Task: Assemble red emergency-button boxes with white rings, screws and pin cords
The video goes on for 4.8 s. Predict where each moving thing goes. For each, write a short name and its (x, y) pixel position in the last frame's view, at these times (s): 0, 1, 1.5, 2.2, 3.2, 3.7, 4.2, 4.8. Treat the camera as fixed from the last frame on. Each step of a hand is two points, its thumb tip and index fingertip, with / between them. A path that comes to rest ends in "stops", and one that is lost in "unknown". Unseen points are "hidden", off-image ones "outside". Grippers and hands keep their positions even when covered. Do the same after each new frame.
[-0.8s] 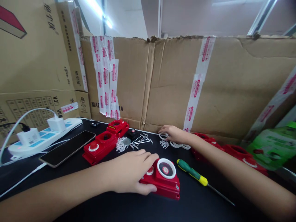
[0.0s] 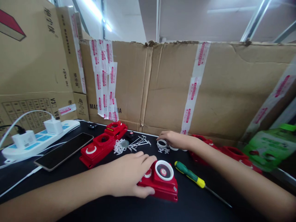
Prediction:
red button box with white ring: (158, 181) (159, 180) (161, 180) (155, 174) stops
white chain pin cord: hidden hidden hidden hidden hidden (125, 144) (124, 140) (148, 152)
left hand: (152, 194)/(156, 164) (154, 194)/(157, 165) (153, 194)/(156, 164) (144, 182)/(155, 160) (120, 149)/(123, 146) (126, 149)/(127, 149) (128, 142)/(128, 143) (152, 150)/(149, 147)

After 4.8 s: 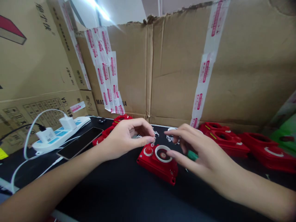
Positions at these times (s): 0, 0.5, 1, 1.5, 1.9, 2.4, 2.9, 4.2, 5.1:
red button box with white ring: (158, 162) (158, 162) (158, 162) (158, 162) (158, 162) (158, 162) (158, 162) (158, 162) (166, 165)
white chain pin cord: (153, 142) (164, 133) (173, 146) (165, 149) (166, 157) (172, 160) (171, 152) (172, 155) (176, 169)
left hand: (156, 140)/(153, 137) (153, 138)/(154, 137) (157, 143)/(157, 134) (162, 150)/(164, 147) (156, 154)/(159, 155) (164, 155)/(169, 157) (151, 133)/(149, 131) (156, 152)/(154, 151) (167, 168)/(176, 164)
right hand: (167, 150)/(163, 137) (168, 128)/(174, 143) (166, 129)/(174, 144) (161, 140)/(170, 156) (170, 136)/(170, 141) (193, 166)/(189, 160) (190, 171)/(186, 168) (184, 171)/(185, 179) (183, 175)/(183, 180)

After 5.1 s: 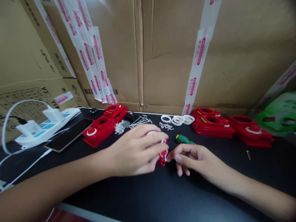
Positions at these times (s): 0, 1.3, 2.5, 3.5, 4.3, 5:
red button box with white ring: (156, 148) (155, 141) stops
white chain pin cord: (166, 151) hidden (160, 179) (166, 175) stops
left hand: (157, 151)/(166, 147) outside (168, 167)/(166, 166) (173, 172)/(169, 172) (179, 181)/(170, 175) (177, 176)/(169, 176)
right hand: (172, 156)/(173, 161) (175, 171)/(179, 172) (175, 178)/(179, 171) (174, 185)/(176, 180) (173, 178)/(175, 178) (172, 177)/(178, 179)

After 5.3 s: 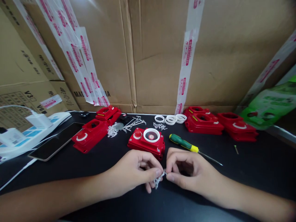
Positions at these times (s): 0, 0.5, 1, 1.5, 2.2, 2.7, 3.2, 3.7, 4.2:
white chain pin cord: (159, 179) (158, 182) (157, 184) (158, 182) (158, 180) (160, 185) (163, 189) (165, 188) (165, 190)
left hand: (169, 175)/(161, 176) (170, 179)/(163, 176) (172, 179)/(161, 174) (165, 179)/(161, 178) (165, 172)/(162, 172) (166, 180)/(161, 177) (163, 185)/(162, 181) (163, 184)/(164, 181) (162, 187)/(163, 184)
right hand: (164, 180)/(169, 178) (163, 180)/(168, 178) (165, 179)/(167, 182) (166, 175)/(167, 177) (168, 174)/(169, 177) (165, 177)/(169, 181) (162, 180)/(166, 179) (163, 183)/(167, 178) (161, 186)/(166, 180)

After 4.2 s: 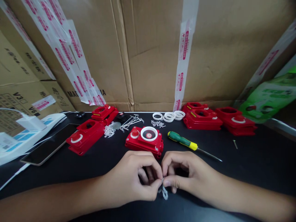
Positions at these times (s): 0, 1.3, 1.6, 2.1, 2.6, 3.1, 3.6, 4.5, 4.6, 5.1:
green and yellow screwdriver: (192, 146) (194, 141) (198, 143) (192, 148) (196, 146) (194, 147) (190, 145) (184, 154) (185, 155) (208, 150)
white chain pin cord: (164, 191) (158, 171) (153, 167) (150, 160) (153, 163) (154, 164) (153, 162) (152, 162) (153, 164) (165, 168)
small silver screw: hidden (158, 159) (154, 155) (150, 152) (154, 152) (154, 152) (151, 148) (150, 149) (150, 151) (177, 155)
left hand: (161, 187)/(162, 184) (160, 158)/(152, 163) (156, 150)/(148, 157) (153, 147)/(147, 157) (156, 147)/(149, 153) (156, 148)/(149, 153) (153, 147)/(147, 150) (146, 150)/(147, 152) (146, 153)/(148, 155) (144, 151)/(147, 126)
right hand: (160, 188)/(165, 180) (181, 142)/(178, 132) (198, 131)/(198, 127) (207, 143)/(202, 137) (213, 141)/(207, 136) (210, 142)/(205, 138) (203, 144)/(197, 138) (188, 160)/(184, 151) (188, 159)/(181, 153) (212, 148)/(203, 149)

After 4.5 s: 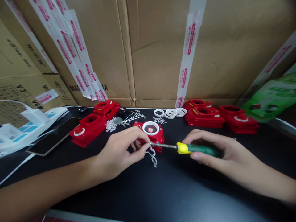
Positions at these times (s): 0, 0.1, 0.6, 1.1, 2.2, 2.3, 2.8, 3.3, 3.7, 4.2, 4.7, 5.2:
red button box with white ring: (148, 136) (148, 136) (147, 136) (148, 135) (146, 128) (146, 128) (146, 128) (146, 129) (146, 131) (147, 134) stops
green and yellow screwdriver: (185, 149) (186, 150) (209, 146) (195, 147) (192, 139) (193, 139) (192, 139) (191, 140) (192, 141) stops
white chain pin cord: (153, 156) (154, 158) (165, 162) (162, 159) (161, 154) stops
small silver screw: (151, 144) (152, 146) (177, 151) (168, 148) (165, 136) (165, 136) (165, 136) (165, 138) (165, 140) (166, 144) (166, 141) (166, 144)
left hand: (148, 144)/(148, 146) (148, 147)/(149, 149) (145, 145)/(149, 121) (149, 143)/(146, 125) (146, 133)/(142, 119) (146, 133)/(142, 119) (146, 133)/(142, 119) (146, 134)/(142, 119) (146, 136)/(143, 121) (148, 144)/(145, 122) stops
right hand: (188, 155)/(185, 146) (189, 154)/(182, 148) (214, 144)/(204, 145) (200, 150)/(193, 147) (195, 140)/(192, 141) (195, 141)/(193, 141) (195, 141)/(193, 141) (195, 143)/(192, 142) (193, 149)/(190, 142) (193, 141)/(191, 143) (193, 145)/(193, 140) (194, 152)/(192, 142)

